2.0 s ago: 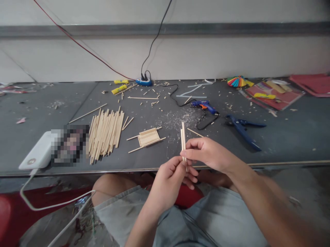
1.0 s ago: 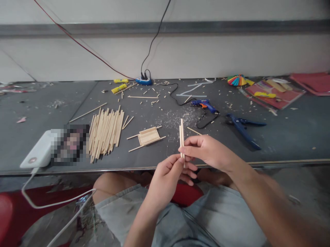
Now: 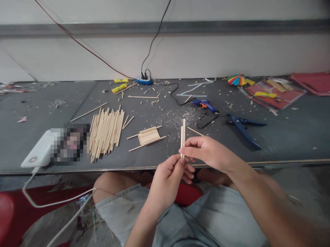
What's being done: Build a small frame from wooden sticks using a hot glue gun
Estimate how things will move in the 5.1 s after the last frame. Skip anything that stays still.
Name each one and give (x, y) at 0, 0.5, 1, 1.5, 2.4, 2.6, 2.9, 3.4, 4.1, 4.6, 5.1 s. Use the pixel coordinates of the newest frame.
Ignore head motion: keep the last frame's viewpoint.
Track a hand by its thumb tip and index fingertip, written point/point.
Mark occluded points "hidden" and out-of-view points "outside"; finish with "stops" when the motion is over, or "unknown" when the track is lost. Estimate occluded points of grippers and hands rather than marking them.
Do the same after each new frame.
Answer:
pair of short wooden sticks: (183, 142) (185, 140) (182, 142) (182, 144) (182, 143) (182, 143) (182, 142) (181, 143) (181, 141) (179, 141) (172, 144)
left hand: (187, 158)/(192, 165) (183, 160)/(192, 159) (185, 158)/(190, 160) (186, 156)/(190, 164) (187, 157)/(193, 160) (187, 155)/(193, 159) (188, 156)/(193, 159) (188, 155)/(192, 158) (186, 151)/(191, 154) (185, 150)/(187, 152) (177, 151)/(178, 153)
right hand: (180, 151)/(184, 157) (181, 147)/(184, 153) (181, 149)/(184, 156) (181, 151)/(186, 159) (179, 147)/(184, 154) (179, 147)/(185, 153) (180, 146)/(184, 152) (180, 147)/(184, 152) (180, 144)/(183, 149) (185, 141)/(182, 142) (246, 118)/(249, 112)

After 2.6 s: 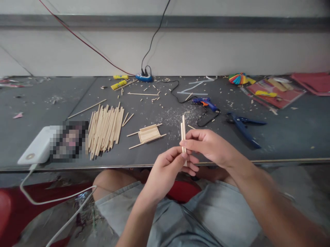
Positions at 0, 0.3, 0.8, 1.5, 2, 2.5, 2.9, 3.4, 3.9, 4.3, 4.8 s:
pair of short wooden sticks: (184, 140) (184, 140) (183, 140) (183, 138) (181, 139) (173, 141) (173, 143) (175, 144) (177, 143) (180, 142) (183, 142)
dark blue cutting pliers: (243, 126) (243, 126) (243, 126) (243, 126) (243, 126) (243, 126) (245, 127) (246, 127) (246, 126) (246, 126) (235, 125)
left hand: (189, 152)/(195, 157) (191, 153)/(195, 157) (190, 152)/(194, 155) (188, 148)/(192, 152) (186, 147)/(188, 149) (178, 148)/(179, 151) (178, 150)/(179, 153) (180, 151)/(181, 155) (184, 150)/(183, 155) (185, 149)/(185, 153) (189, 150)/(188, 155)
right hand: (181, 144)/(187, 150) (182, 143)/(186, 149) (182, 144)/(186, 149) (182, 141)/(185, 147) (186, 139)/(183, 140) (247, 116)/(250, 110) (242, 134)/(247, 120) (249, 138)/(252, 119) unknown

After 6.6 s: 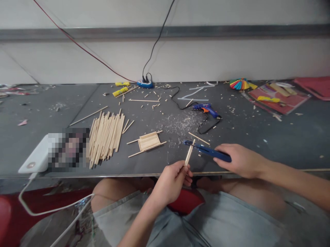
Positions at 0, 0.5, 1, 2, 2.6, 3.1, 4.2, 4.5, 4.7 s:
pair of short wooden sticks: (189, 156) (186, 153) (179, 151) (177, 143) (178, 145) (174, 142) stops
short wooden stick: (199, 138) (199, 138) (199, 138) (199, 138) (199, 138) (198, 140) (177, 137) stops
dark blue cutting pliers: (209, 151) (219, 136) (246, 128) (256, 128) (257, 132) stops
left hand: (189, 167)/(192, 175) (189, 161)/(191, 166) (183, 157)/(184, 159) (174, 148)/(173, 151) (173, 149)/(174, 150) (170, 148)/(170, 148) (170, 149)/(173, 152) (172, 150)/(174, 155) (178, 156)/(176, 150)
right hand: (215, 159)/(214, 157) (223, 142)/(227, 145) (245, 135)/(251, 134) (254, 132)/(262, 126) (216, 140)/(215, 139) (205, 143)/(203, 144) (174, 143)/(172, 141) (171, 139)/(170, 143) (173, 138)/(173, 143)

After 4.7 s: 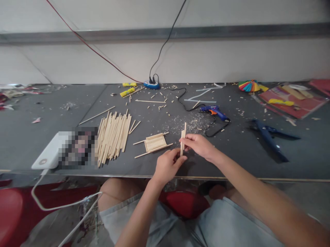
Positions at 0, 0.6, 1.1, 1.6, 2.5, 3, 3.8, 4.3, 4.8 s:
pair of short wooden sticks: (182, 144) (186, 153) (184, 154) (184, 155) (185, 159) (188, 144) (187, 143) stops
short wooden stick: (184, 137) (185, 148) (184, 150) (186, 154) (187, 158) (190, 142) stops
left hand: (186, 158)/(184, 152) (191, 173)/(179, 139) (189, 171)/(178, 139) (189, 170)/(177, 140) (188, 171)/(183, 142) (193, 156)/(191, 131) (191, 151)/(188, 135) (132, 144)/(133, 141) (128, 151)/(129, 148)
right hand: (180, 140)/(180, 144) (181, 151)/(183, 153) (180, 153)/(182, 156) (183, 159)/(185, 162) (195, 160)/(191, 158) (229, 167)/(222, 166) (234, 171)/(226, 170) (272, 177)/(264, 174) (303, 201)/(300, 194)

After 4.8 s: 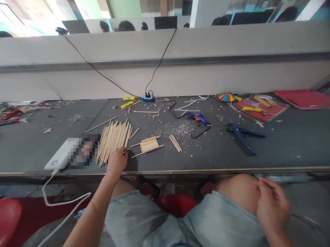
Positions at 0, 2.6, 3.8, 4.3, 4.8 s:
dark blue cutting pliers: (242, 136) (244, 139) (194, 135) (190, 136) (189, 138)
left hand: (127, 152)/(128, 150) (157, 155)/(159, 158) stops
right hand: (260, 181)/(260, 178) (247, 145)/(251, 144) (193, 145)/(190, 143) (192, 146)/(191, 145) (191, 148)/(189, 146)

